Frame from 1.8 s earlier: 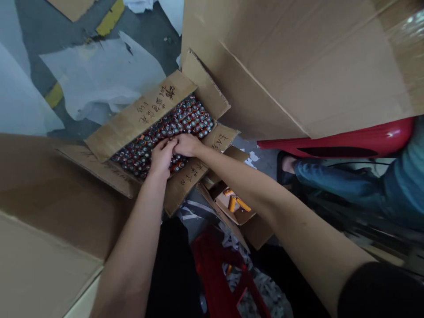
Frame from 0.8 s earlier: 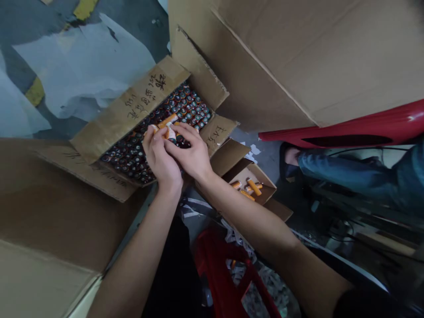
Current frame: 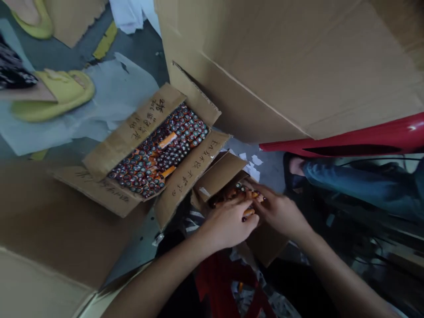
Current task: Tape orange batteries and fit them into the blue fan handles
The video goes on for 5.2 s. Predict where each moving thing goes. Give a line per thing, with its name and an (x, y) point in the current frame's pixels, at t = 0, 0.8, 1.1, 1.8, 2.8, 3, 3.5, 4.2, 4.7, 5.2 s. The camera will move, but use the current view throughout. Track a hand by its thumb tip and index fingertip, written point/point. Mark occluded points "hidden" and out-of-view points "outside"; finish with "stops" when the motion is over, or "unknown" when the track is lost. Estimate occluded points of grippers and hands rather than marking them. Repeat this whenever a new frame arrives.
small cardboard box of orange batteries: (237, 201) (237, 201) (237, 201) (237, 201) (237, 201) (237, 201) (237, 201) (237, 201) (255, 210) (234, 215)
handful of orange batteries: hidden (176, 153) (180, 156) (180, 155) (180, 154) (180, 156) (182, 154) (246, 201) hidden hidden
left hand: (252, 207)/(249, 195) (182, 148)/(183, 151) (173, 144)/(178, 148) (170, 140)/(175, 142) (169, 141)/(174, 142) (169, 142)/(174, 144) (174, 141)/(177, 142) (255, 209)/(250, 193) (239, 196)/(234, 193) (181, 160)/(180, 166)
right hand: (250, 196)/(245, 185) (183, 118)/(189, 115) (177, 119)/(189, 119) (169, 126)/(185, 126) (171, 144)/(181, 132) (168, 144)/(180, 134) (169, 140)/(178, 138) (253, 211)/(246, 198) (281, 219)/(275, 216) (232, 180)/(220, 178)

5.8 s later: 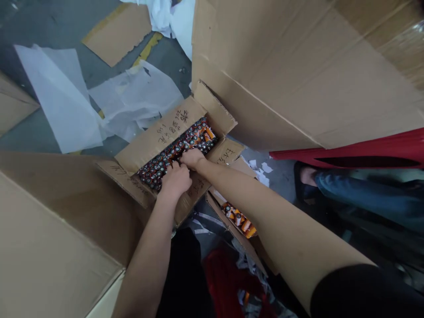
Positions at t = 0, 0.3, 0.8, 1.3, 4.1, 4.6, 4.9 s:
small cardboard box of orange batteries: (240, 216) (240, 216) (240, 216) (240, 216) outside hidden hidden
handful of orange batteries: (179, 163) (195, 157) (198, 140) (197, 144) hidden hidden hidden
left hand: (185, 178)/(185, 170) (190, 162)/(188, 162) (189, 139)/(192, 145) (202, 147)/(199, 142) outside unknown
right hand: (182, 161)/(182, 164) (195, 155)/(195, 154) (197, 135)/(200, 133) (193, 145)/(195, 136) outside unknown

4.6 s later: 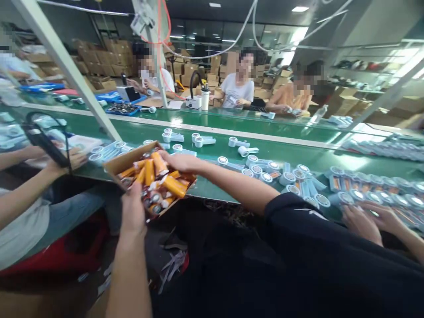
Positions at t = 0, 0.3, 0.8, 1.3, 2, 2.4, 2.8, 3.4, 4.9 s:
small cardboard box of orange batteries: (151, 181) (223, 182) (218, 181) (219, 178) (218, 179) (224, 182) stops
white tape roll: (192, 165) (192, 165) (192, 165) (192, 165) (192, 165) (192, 165) (199, 166) (201, 157) hidden
pair of blue fan housings: (202, 140) (202, 140) (202, 140) (202, 140) (202, 140) (202, 140) (202, 140) (202, 140) (268, 141)
right hand: (154, 157)/(166, 171) (223, 158)/(225, 177) (232, 180)/(233, 186) (250, 185)/(248, 182) (228, 179)/(229, 174) (262, 145)/(256, 144) (218, 160)/(212, 161) (216, 155)/(214, 158) (274, 150)/(273, 146)

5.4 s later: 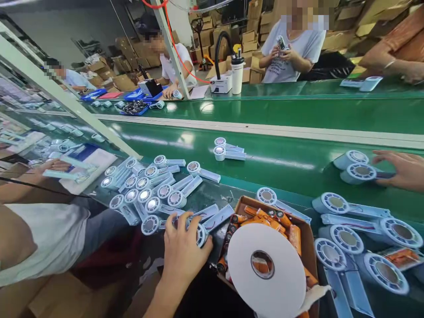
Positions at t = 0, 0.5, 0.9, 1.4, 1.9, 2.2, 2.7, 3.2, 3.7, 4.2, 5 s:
pair of blue fan housings: (366, 161) (366, 165) (277, 167) (280, 173) (286, 176) (285, 182) (289, 182) (302, 189) stops
pair of blue fan housings: (229, 149) (229, 149) (229, 149) (229, 149) (229, 149) (229, 149) (257, 149) (179, 215) (199, 231) (193, 226) (195, 237)
blue fan housing: (207, 226) (221, 198) (224, 192) (224, 202) stops
left hand: (203, 231)/(200, 216) (219, 206)/(208, 197) (227, 201)/(212, 189) (212, 191)/(217, 185) (215, 186)/(222, 184) (232, 173)/(235, 163) (247, 162)/(253, 145) (176, 222)/(187, 195) (195, 242)/(206, 222) (205, 239)/(216, 223) (181, 244)/(189, 226)

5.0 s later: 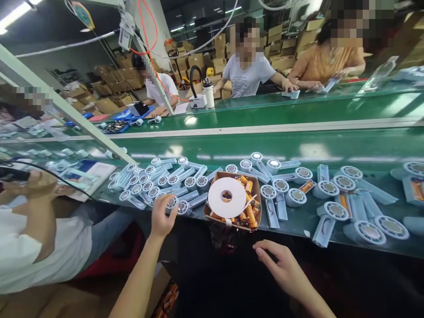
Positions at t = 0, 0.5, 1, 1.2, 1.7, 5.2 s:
white tape roll: (227, 197) (220, 197) (192, 193) (205, 198) (212, 198) (224, 198)
orange battery with tape: hidden hidden hidden (244, 188) (244, 189) (268, 135)
left hand: (178, 207)/(182, 198) (215, 206)/(223, 197) (200, 211)/(194, 197) (205, 216)/(204, 202) (205, 209)/(216, 202) (247, 149)/(246, 152)
right hand: (255, 247)/(250, 250) (221, 226)/(228, 223) (237, 204)/(240, 201) (242, 193)/(245, 190) (241, 198)/(243, 200) (259, 143)/(261, 134)

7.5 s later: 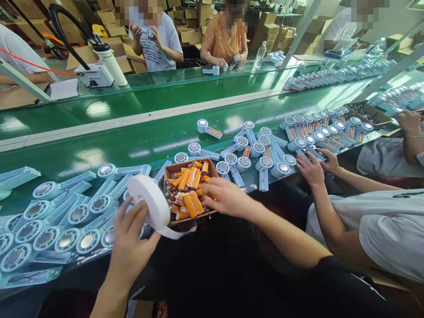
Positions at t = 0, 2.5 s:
white tape roll: (148, 202) (182, 194)
left hand: (156, 218)/(154, 203) (181, 124)/(180, 121)
right hand: (201, 211)/(197, 202) (275, 154)/(276, 142)

